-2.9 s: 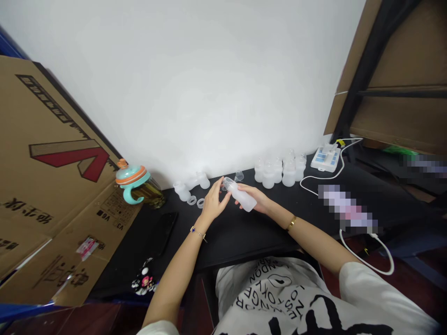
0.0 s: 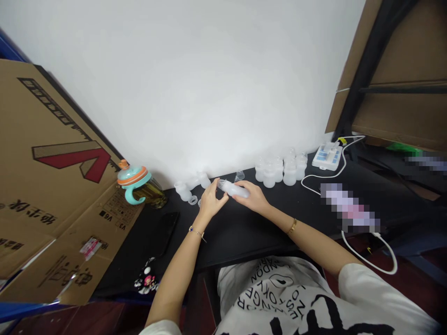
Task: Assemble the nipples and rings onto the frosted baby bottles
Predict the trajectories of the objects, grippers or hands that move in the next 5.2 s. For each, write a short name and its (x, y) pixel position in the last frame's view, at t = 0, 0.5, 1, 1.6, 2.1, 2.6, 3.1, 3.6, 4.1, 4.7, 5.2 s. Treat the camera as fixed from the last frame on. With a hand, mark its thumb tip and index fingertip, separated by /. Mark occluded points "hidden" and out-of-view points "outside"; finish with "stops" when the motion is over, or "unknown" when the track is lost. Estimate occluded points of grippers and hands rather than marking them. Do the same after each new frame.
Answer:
right hand: (234, 196)/(233, 186) (236, 195)/(229, 185) (233, 200)/(232, 185) (231, 203)/(230, 192) (231, 198)/(231, 191) (233, 202)/(231, 188) (232, 205)/(230, 190) (231, 206)/(230, 190) (231, 206)/(230, 189) (232, 201)/(232, 188) (235, 201)/(233, 188)

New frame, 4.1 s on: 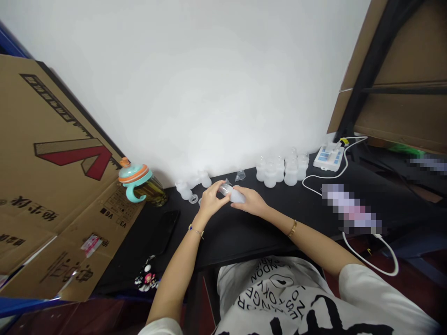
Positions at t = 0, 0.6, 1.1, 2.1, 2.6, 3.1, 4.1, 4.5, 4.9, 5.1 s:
left hand: (227, 193)/(226, 183) (227, 191)/(224, 179) (227, 192)/(224, 183) (225, 189)/(221, 181) (226, 189)/(225, 185) (223, 185)/(220, 176) (213, 180)/(220, 179) (216, 181)/(221, 180) stops
right hand: (232, 205)/(230, 189) (233, 200)/(233, 188) (235, 201)/(234, 187) (236, 194)/(232, 185) (235, 195)/(230, 188) (235, 198)/(234, 185) (231, 197)/(230, 195) (229, 205)/(228, 199) stops

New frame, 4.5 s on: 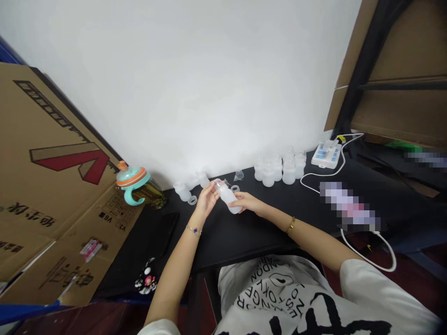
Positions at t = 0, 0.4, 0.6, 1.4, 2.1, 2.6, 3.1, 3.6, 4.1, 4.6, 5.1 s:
frosted baby bottle with nipple top: (229, 197) (229, 199) (230, 199) (237, 186) (244, 181) (248, 180) stops
left hand: (214, 182)/(219, 181) (215, 182)/(220, 181) (215, 182)/(219, 182) (224, 187)/(227, 188) (231, 198)/(230, 196) (234, 201)/(233, 199) (236, 202)/(234, 199) (233, 201)/(233, 198) (230, 204)/(233, 205) (230, 205)/(233, 206) (234, 204)/(235, 201)
right hand: (227, 205)/(227, 200) (225, 206)/(226, 203) (225, 204)/(226, 201) (236, 196)/(238, 187) (242, 190)/(242, 180) (245, 187)/(246, 176) (247, 186)/(252, 172) (243, 186)/(251, 165) (233, 206)/(229, 207) (233, 207)/(229, 207) (240, 199)/(233, 195)

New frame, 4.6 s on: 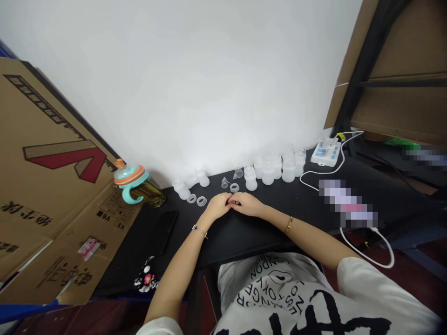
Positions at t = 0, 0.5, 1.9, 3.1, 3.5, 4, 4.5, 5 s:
translucent screw ring: (202, 201) (202, 201) hidden (214, 195) (215, 194) (215, 194) (215, 194) hidden
clear round bottle ring: (235, 187) (235, 187) (235, 191) (235, 197) stops
left hand: (230, 203)/(232, 204) (233, 203)/(235, 200) (217, 196)/(210, 196) (220, 198)/(217, 194) (219, 196)/(218, 193) (215, 187)/(214, 184) (213, 187)/(212, 182) (225, 189)/(225, 179)
right hand: (233, 205)/(228, 206) (239, 197)/(232, 193) (238, 197)/(232, 194) (236, 201)/(230, 199) stops

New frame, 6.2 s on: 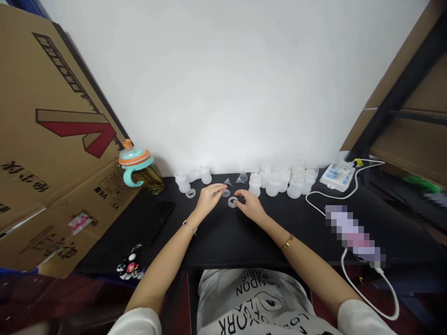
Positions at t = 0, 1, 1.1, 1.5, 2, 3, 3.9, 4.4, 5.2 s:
translucent screw ring: (226, 194) (232, 201) (232, 202) (231, 201) (231, 201) (231, 201) (227, 195) (225, 191) (225, 191)
clear round bottle ring: (233, 202) (241, 199) (241, 200) (242, 201) (242, 202) (241, 201) (241, 202) (237, 198) (237, 197)
left hand: (224, 189)/(228, 189) (235, 204)/(233, 197) (235, 205)/(233, 198) (233, 205)/(231, 198) (221, 188)/(216, 197) (233, 204)/(231, 192) (228, 197)/(229, 190) (228, 191)/(228, 188) (222, 182)/(229, 190)
right hand: (235, 201)/(233, 196) (242, 200)/(241, 198) (242, 201)/(241, 199) (244, 203)/(241, 198) (245, 196)/(242, 191) (241, 202)/(242, 199) (242, 204)/(241, 200) (236, 200)/(237, 197) (237, 194)/(235, 195)

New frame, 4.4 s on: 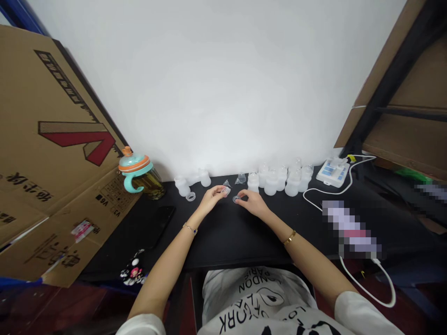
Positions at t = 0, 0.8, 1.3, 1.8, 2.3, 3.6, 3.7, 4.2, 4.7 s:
left hand: (228, 192)/(227, 189) (221, 184)/(229, 191) (223, 185)/(227, 192) (226, 188)/(228, 194) (226, 189)/(229, 193) (226, 190)/(228, 191) (226, 190)/(228, 190) (225, 188)/(227, 192) (227, 192)/(227, 194)
right hand: (236, 200)/(237, 198) (236, 194)/(234, 196) (237, 188)/(237, 198) (237, 186)/(237, 198) (233, 197)/(234, 196) (234, 192)/(236, 195) stops

